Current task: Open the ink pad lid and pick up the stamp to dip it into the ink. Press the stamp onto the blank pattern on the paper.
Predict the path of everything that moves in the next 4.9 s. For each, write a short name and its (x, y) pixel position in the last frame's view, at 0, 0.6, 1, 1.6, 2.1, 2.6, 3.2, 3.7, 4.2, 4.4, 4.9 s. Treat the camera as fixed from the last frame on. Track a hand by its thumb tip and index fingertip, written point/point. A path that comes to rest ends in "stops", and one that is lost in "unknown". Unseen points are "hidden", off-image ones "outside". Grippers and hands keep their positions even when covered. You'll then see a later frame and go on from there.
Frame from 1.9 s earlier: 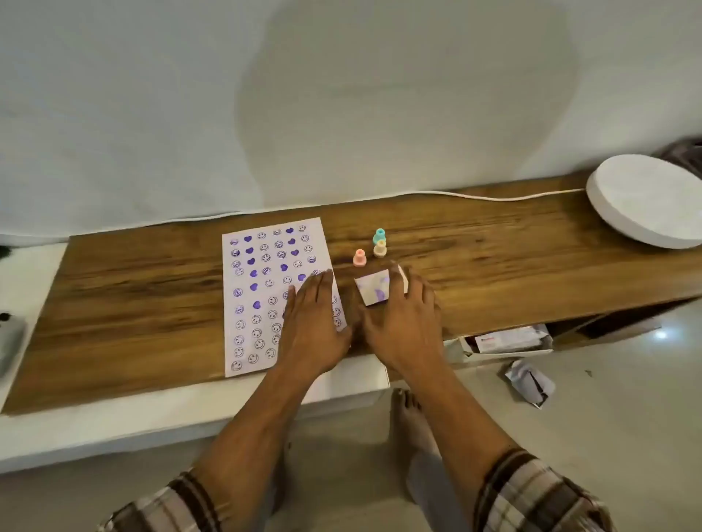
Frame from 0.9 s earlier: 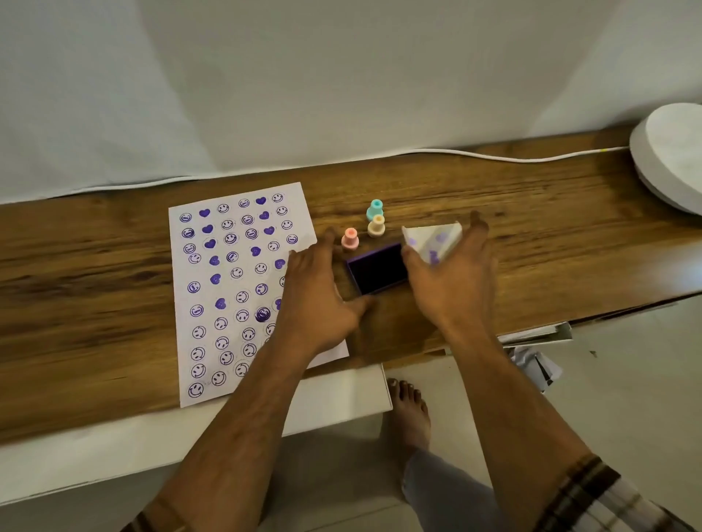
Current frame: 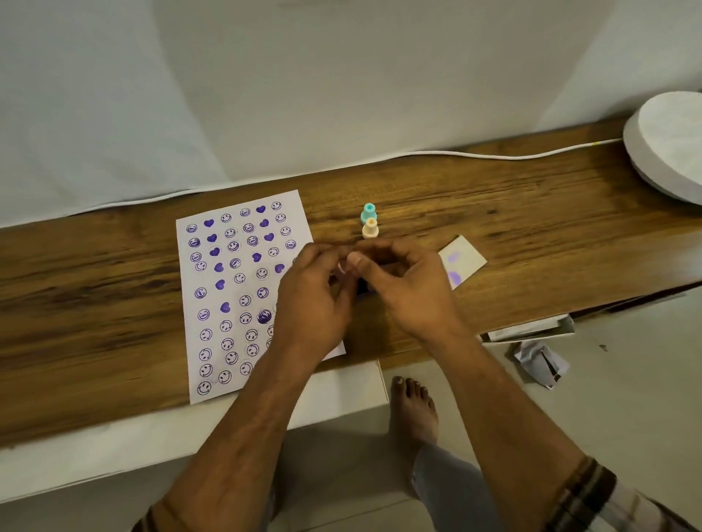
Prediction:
small pink stamp: (343, 265) (332, 289) (359, 253) (370, 268) (258, 334) (265, 348) (266, 350) (308, 268) (306, 272) (305, 271) (348, 234)
small pink stamp cap: (341, 257) (326, 289) (293, 264) (240, 256) (214, 268) (210, 265) (211, 264) (283, 271) (294, 272) (294, 273) (345, 239)
left hand: (353, 262)/(350, 249) (328, 298)/(321, 274) (291, 271)/(287, 254) (245, 265)/(237, 250) (217, 281)/(210, 270) (213, 277)/(207, 268) (216, 275)/(210, 265) (277, 286)/(276, 265) (289, 286)/(288, 267) (287, 284)/(285, 266) (329, 301)/(313, 265)
right hand: (353, 259)/(356, 246) (341, 284)/(337, 279) (360, 254)/(364, 237) (374, 267)/(375, 259) (262, 340)/(257, 316) (264, 352)/(260, 333) (271, 348)/(267, 337) (308, 275)/(313, 255) (306, 279)/(308, 259) (305, 278)/(307, 258) (352, 233)/(360, 212)

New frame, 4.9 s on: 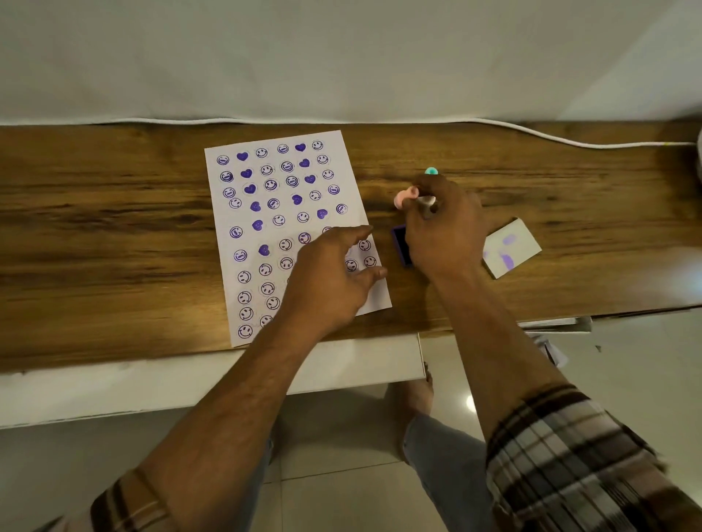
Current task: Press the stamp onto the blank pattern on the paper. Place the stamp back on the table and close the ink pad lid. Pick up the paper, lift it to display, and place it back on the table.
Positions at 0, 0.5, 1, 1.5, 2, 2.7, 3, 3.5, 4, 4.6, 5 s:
white paper with purple stamped patterns: (291, 234) (291, 234) (291, 234) (291, 234) (291, 234) (282, 228) (281, 221) (262, 193) hidden hidden hidden
white ink-stained ink pad lid: (509, 248) (509, 248) (507, 244) (427, 241) (425, 241) (437, 249) stops
left hand: (383, 266)/(368, 225) (405, 277)/(390, 218) (418, 278)/(396, 205) (408, 263)/(381, 196) (409, 269)/(384, 194) (240, 220)/(220, 212) (223, 223)/(232, 219) (116, 164)/(121, 152) unknown
right hand: (412, 197)/(424, 176) (449, 202)/(475, 168) (482, 257)/(548, 201) (401, 254)/(466, 202) (398, 253)/(457, 212) (320, 264)/(338, 213) (325, 253)/(338, 209) (404, 139)/(392, 136) unknown

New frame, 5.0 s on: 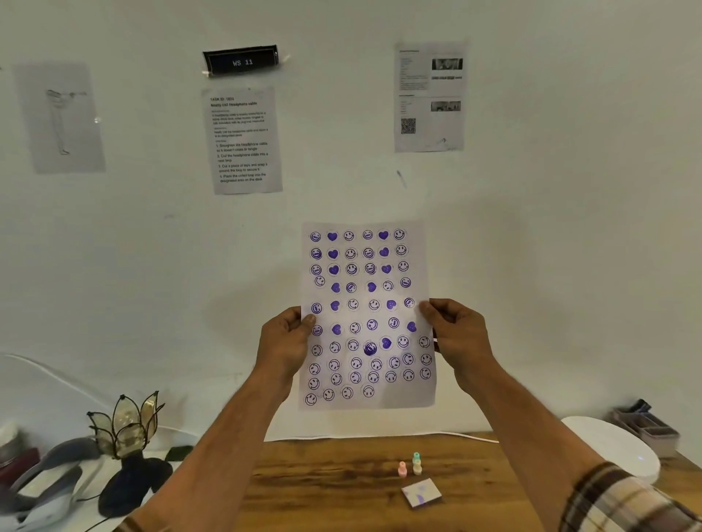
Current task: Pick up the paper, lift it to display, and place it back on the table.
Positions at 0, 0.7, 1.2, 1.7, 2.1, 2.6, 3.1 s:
white paper with purple stamped patterns: (366, 314) (365, 314) (363, 314) (361, 328) (357, 364) (352, 425) (345, 469)
left hand: (312, 319)/(317, 312) (310, 321)/(316, 314) (309, 322)/(316, 315) (309, 337)/(314, 331) (310, 373)/(316, 368) (315, 434)/(320, 430) (314, 478)/(318, 478)
right hand: (423, 305)/(421, 305) (421, 305)/(418, 305) (420, 306)/(417, 306) (415, 320)/(413, 320) (405, 356)/(404, 357) (392, 418)/(391, 418) (377, 465)/(377, 465)

